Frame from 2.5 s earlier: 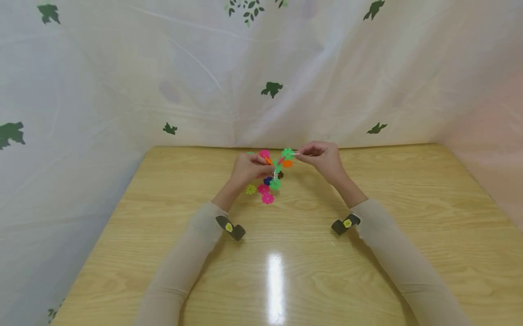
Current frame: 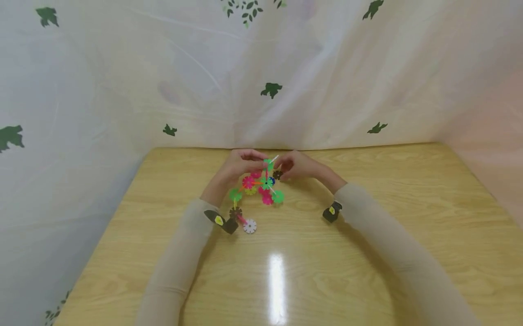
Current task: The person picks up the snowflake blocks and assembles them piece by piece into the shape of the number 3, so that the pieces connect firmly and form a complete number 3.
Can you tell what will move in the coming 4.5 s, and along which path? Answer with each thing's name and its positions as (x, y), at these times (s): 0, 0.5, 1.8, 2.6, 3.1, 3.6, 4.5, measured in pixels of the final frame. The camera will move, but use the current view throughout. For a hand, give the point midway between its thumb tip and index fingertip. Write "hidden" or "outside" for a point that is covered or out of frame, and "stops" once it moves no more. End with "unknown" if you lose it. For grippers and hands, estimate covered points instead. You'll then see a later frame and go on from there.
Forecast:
brown snowflake block: (278, 175) (277, 175) (285, 151) (284, 151) (283, 154) stops
right hand: (279, 173) (279, 176) (286, 149) (285, 150) (284, 152) stops

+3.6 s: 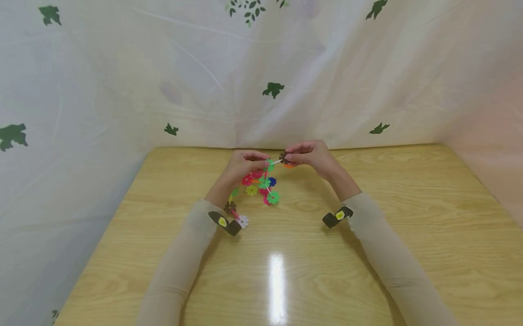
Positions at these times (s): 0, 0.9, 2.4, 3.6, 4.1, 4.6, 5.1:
brown snowflake block: (284, 158) (283, 157) (279, 152) stops
orange snowflake block: (289, 166) (289, 166) (289, 166) (288, 166) (290, 170) (288, 154) (290, 149)
right hand: (287, 155) (286, 155) (289, 152) (288, 167) (291, 169) (289, 154) (291, 149)

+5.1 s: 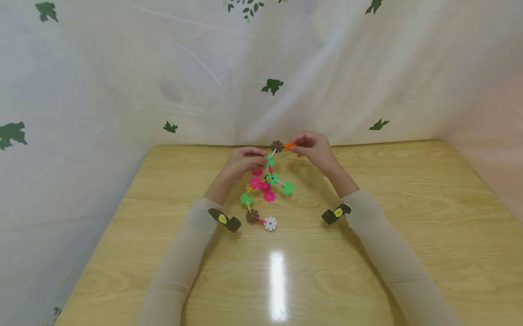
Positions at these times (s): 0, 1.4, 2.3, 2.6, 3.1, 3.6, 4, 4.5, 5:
multicolored snowflake block assembly: (262, 184) (264, 191) (267, 198) (267, 200) (267, 202) (265, 202) (263, 202) (254, 195) (251, 193)
brown snowflake block: (277, 147) (275, 153) (272, 159) (273, 160) (273, 162) (273, 162) (270, 162) (260, 157) (256, 154)
orange snowflake block: (289, 146) (285, 150) (281, 155) (282, 156) (281, 158) (279, 159) (277, 159) (264, 156) (264, 151)
left hand: (269, 158) (272, 154) (271, 159) (272, 160) (271, 161) (270, 162) (268, 162) (259, 155) (255, 152)
right hand: (291, 146) (287, 149) (284, 155) (284, 156) (285, 159) (282, 159) (280, 159) (279, 166) (272, 177)

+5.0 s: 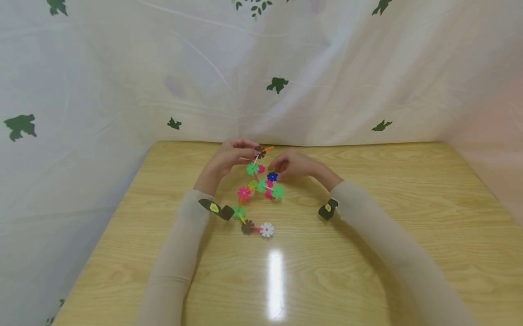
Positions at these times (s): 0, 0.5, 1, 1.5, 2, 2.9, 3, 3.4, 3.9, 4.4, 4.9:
multicolored snowflake block assembly: (253, 190) (254, 190) (258, 190) (270, 187) (269, 190) (266, 192) (264, 191) (265, 192) (266, 192) (268, 192) (271, 190)
brown snowflake block: (260, 152) (260, 152) (263, 152) (266, 151) (270, 151) stops
orange snowflake block: (268, 149) (268, 149) (269, 148) (271, 146) (278, 147) stops
blue snowflake block: (272, 177) (277, 177) (284, 175) (289, 157) (290, 143) stops
left hand: (258, 150) (259, 150) (261, 151) (264, 149) (268, 150) stops
right hand: (274, 175) (277, 178) (285, 174) (289, 155) (292, 141) stops

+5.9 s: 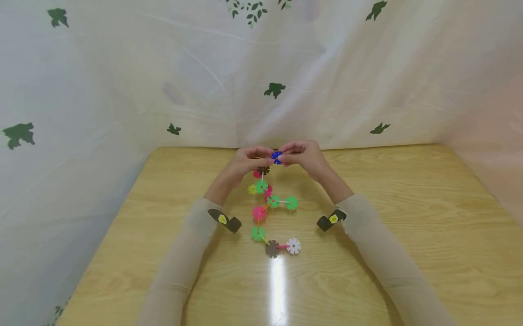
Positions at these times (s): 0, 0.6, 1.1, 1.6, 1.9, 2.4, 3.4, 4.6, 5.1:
multicolored snowflake block assembly: (267, 207) (258, 208) (255, 207) (257, 208) (267, 205) (272, 200) (276, 205) (269, 205) (274, 207)
brown snowflake block: (264, 169) (255, 171) (253, 171) (254, 171) (258, 170) (261, 166) (260, 173) (257, 172) (259, 176)
pink snowflake block: (269, 197) (269, 197) (270, 198) (280, 192) (288, 184) (287, 154) (281, 156) stops
right hand: (280, 155) (280, 170) (271, 197) (280, 193) (288, 185) (287, 155) (280, 158) stops

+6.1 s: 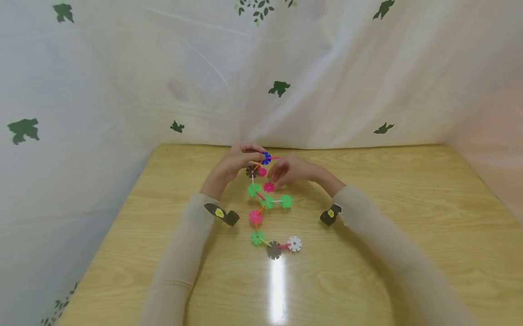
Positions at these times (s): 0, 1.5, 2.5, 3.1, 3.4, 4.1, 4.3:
pink snowflake block: (269, 187) (289, 164) (288, 155) stops
right hand: (273, 182) (290, 162) (290, 152) stops

